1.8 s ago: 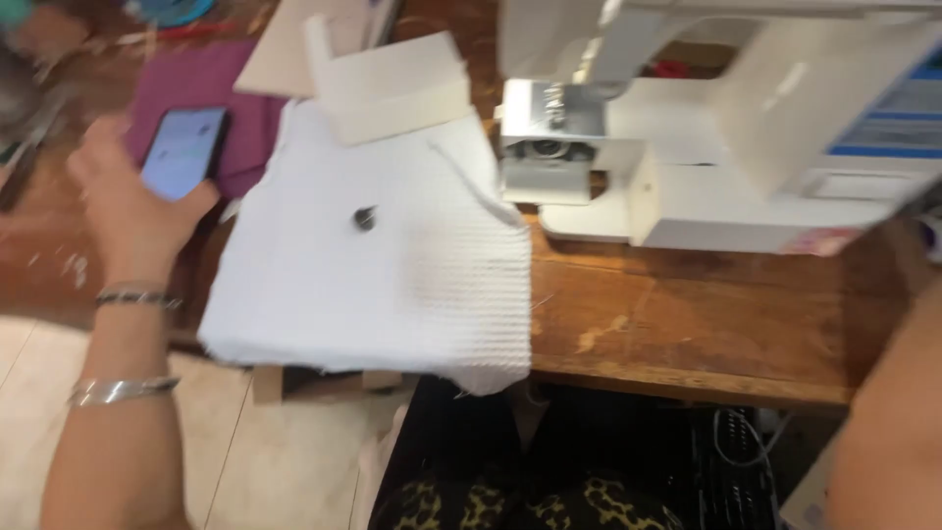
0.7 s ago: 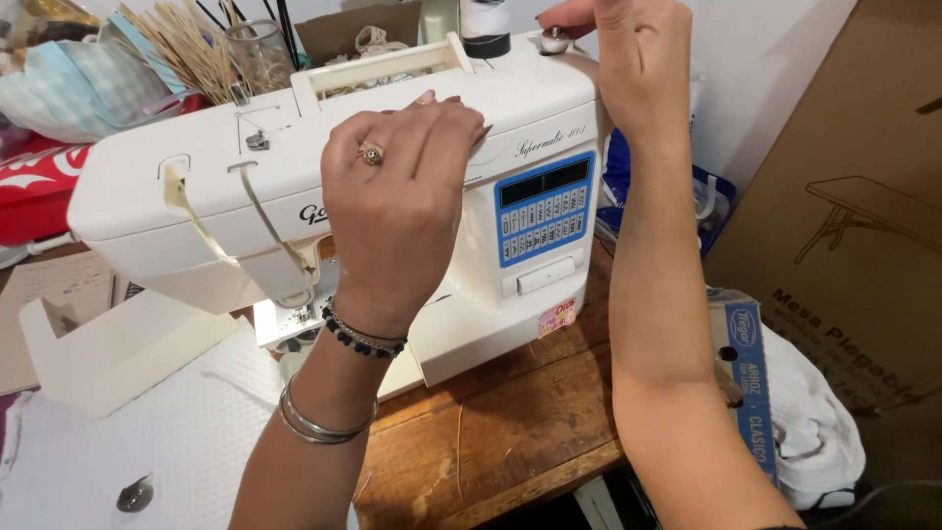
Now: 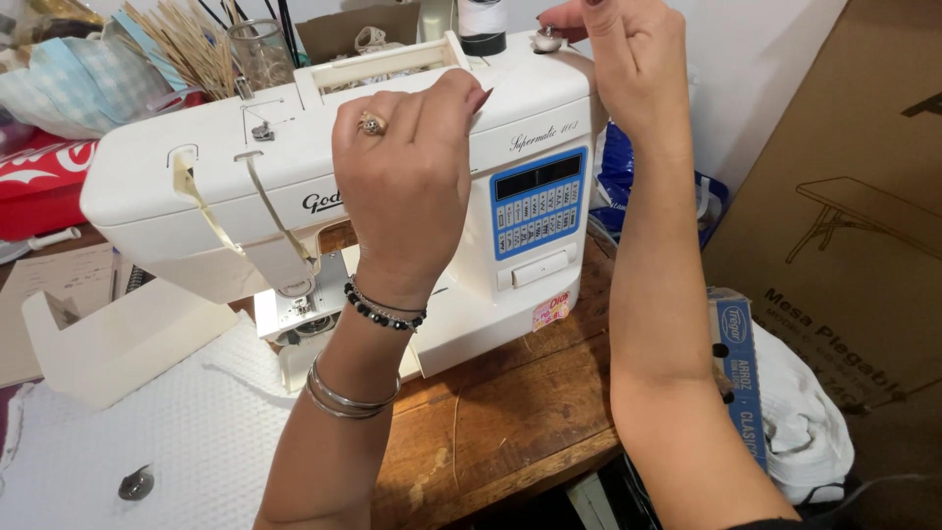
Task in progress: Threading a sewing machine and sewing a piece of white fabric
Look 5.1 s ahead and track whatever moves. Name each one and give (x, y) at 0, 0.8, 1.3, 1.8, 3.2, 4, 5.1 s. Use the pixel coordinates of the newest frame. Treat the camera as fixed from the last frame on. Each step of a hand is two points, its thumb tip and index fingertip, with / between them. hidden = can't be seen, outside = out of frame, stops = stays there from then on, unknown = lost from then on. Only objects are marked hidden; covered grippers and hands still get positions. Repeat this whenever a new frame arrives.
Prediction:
small metal bobbin: (548, 41) (529, 45) (529, 45) (525, 48) (529, 53) stops
strand of white thread: (484, 65) (503, 98) (485, 92) (484, 114) (504, 94) hidden hidden
left hand: (477, 86)/(469, 102) (525, 106)/(503, 125) (485, 100)/(464, 119) (491, 121)/(462, 128) (538, 176)/(485, 175) (543, 177)/(487, 178) (558, 193)/(523, 180)
right hand: outside/(548, 17) outside/(574, 26) (618, 55)/(589, 46) (577, 5)/(555, 42) (585, 32)/(542, 40) (582, 31)/(540, 37) (580, 28)/(554, 39)

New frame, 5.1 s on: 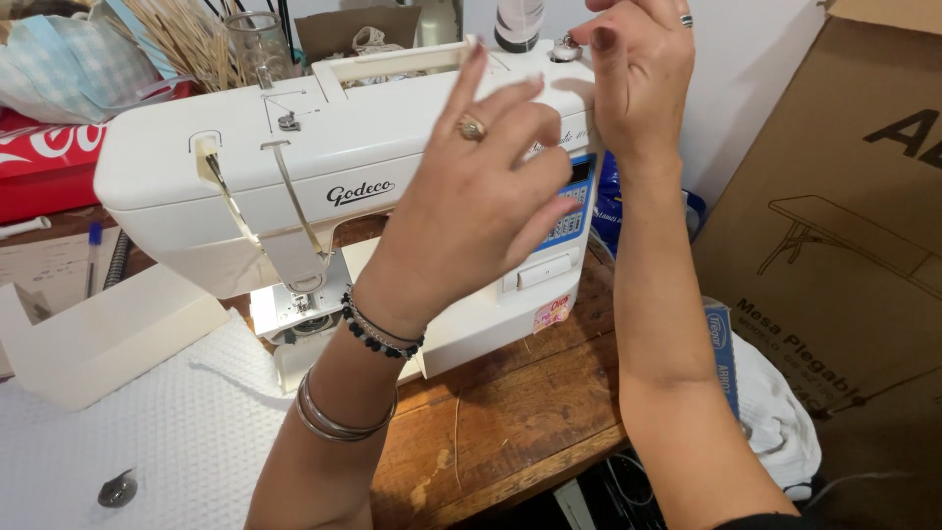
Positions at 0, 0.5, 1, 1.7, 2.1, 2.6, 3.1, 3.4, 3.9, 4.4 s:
left hand: (580, 186)/(550, 171) (571, 163)/(549, 146) (537, 149)/(512, 123) (564, 181)/(537, 150) (550, 162)/(519, 142) (545, 160)/(511, 142) (541, 159)/(509, 142) (540, 162)/(505, 146) (535, 166)/(499, 149) (590, 221)/(588, 197)

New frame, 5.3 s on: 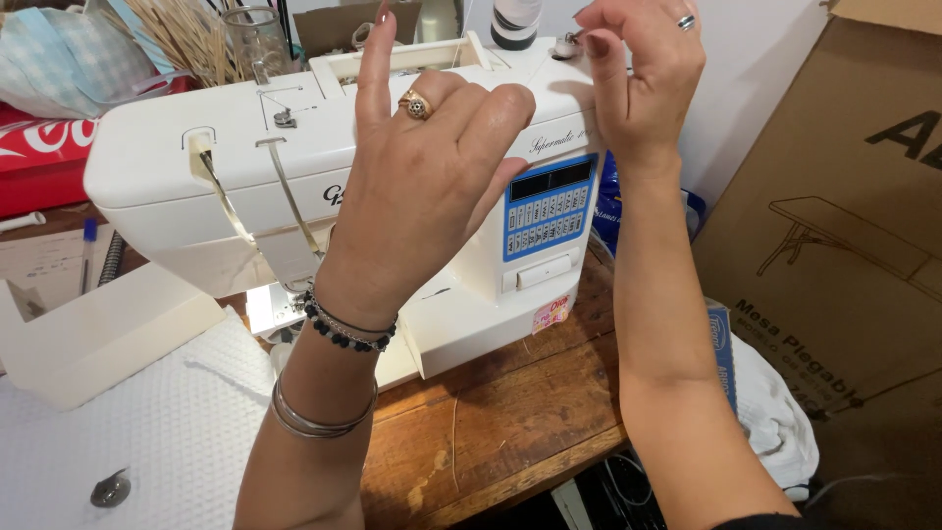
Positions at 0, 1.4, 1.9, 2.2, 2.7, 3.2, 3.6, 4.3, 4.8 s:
spool of white thread with black core: (515, 22) (515, 22) (515, 22) (516, 10) outside stops
left hand: (511, 156)/(504, 115) (530, 170)/(516, 139) (533, 176)/(522, 133) (537, 173)/(520, 140) (539, 174)/(517, 140) (543, 177)/(514, 140) (536, 179)/(507, 144) (537, 188)/(504, 152) (535, 187)/(504, 152)
right hand: (606, 29)/(582, 32) (623, 40)/(583, 35) outside unknown

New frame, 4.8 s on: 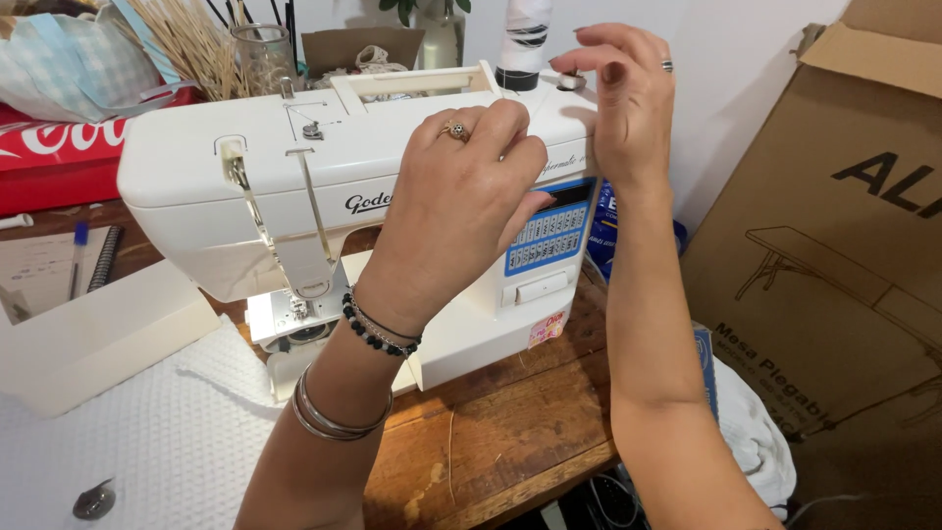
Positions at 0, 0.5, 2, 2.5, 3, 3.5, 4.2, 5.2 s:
left hand: (542, 202)/(517, 168) (542, 202)/(514, 171) (542, 200)/(511, 171) (550, 183)/(531, 149) (543, 115)/(511, 86) (583, 161)/(536, 92) (565, 102)/(509, 45) (585, 51)/(553, 75)
right hand: (621, 65)/(565, 74) (617, 64)/(568, 72) (614, 70)/(574, 71) (611, 69)/(574, 75) (624, 67)/(575, 79) (630, 69)/(571, 79) (641, 67)/(580, 83) (632, 40)/(574, 61)

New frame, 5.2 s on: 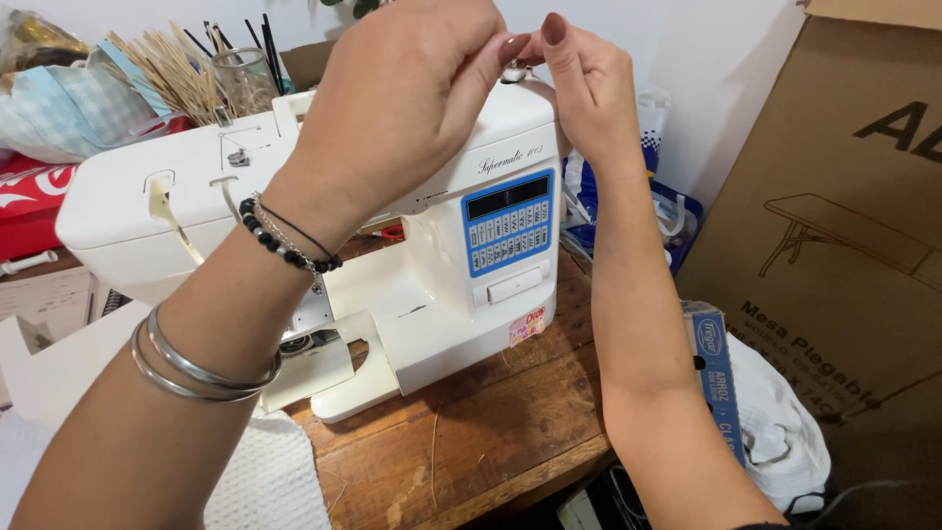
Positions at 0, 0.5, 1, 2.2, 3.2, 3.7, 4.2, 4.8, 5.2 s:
strand of white thread: hidden hidden hidden hidden (471, 121) (461, 143) (471, 148) (476, 137) (471, 136)
right hand: (554, 26)/(511, 53) (545, 37)/(503, 65) (541, 32)/(523, 66) (554, 42)/(526, 74) (544, 37)/(514, 69) (566, 89)/(552, 112) (558, 48)/(524, 79) (550, 71)/(519, 83) (549, 72)/(515, 81)

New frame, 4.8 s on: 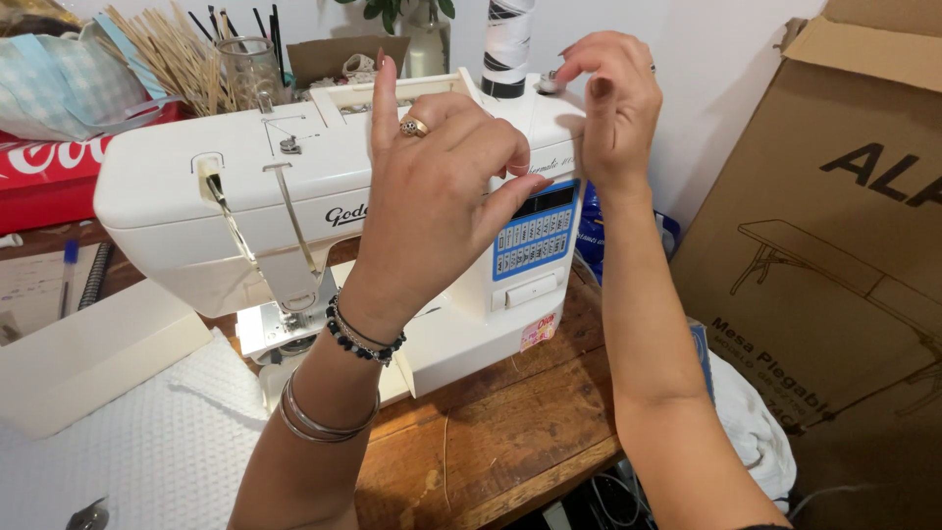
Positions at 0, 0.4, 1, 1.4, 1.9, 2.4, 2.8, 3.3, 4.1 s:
small metal bobbin: (551, 82) (547, 84) (550, 82) (551, 83) (551, 86) (553, 85) (552, 86) (574, 31) (780, 452)
strand of white thread: (531, 132) (529, 130) (529, 130) (530, 128) (530, 130) (533, 130) (534, 104) (534, 76) (623, 372)
left hand: (541, 175)/(505, 174) (546, 171)/(504, 172) (544, 169)/(503, 175) (544, 171)/(504, 172) (543, 175)/(506, 172) (544, 177)/(509, 169) (505, 139)/(513, 151) (462, 148)/(500, 138) (511, 312)/(519, 332)
right hand: (605, 76)/(559, 87) (603, 77)/(554, 86) (599, 87)/(545, 73) (598, 88)/(547, 73) (597, 92)/(558, 80) (598, 91)/(550, 76) (588, 64)/(555, 89) (571, 43)/(563, 59) (776, 468)/(792, 448)

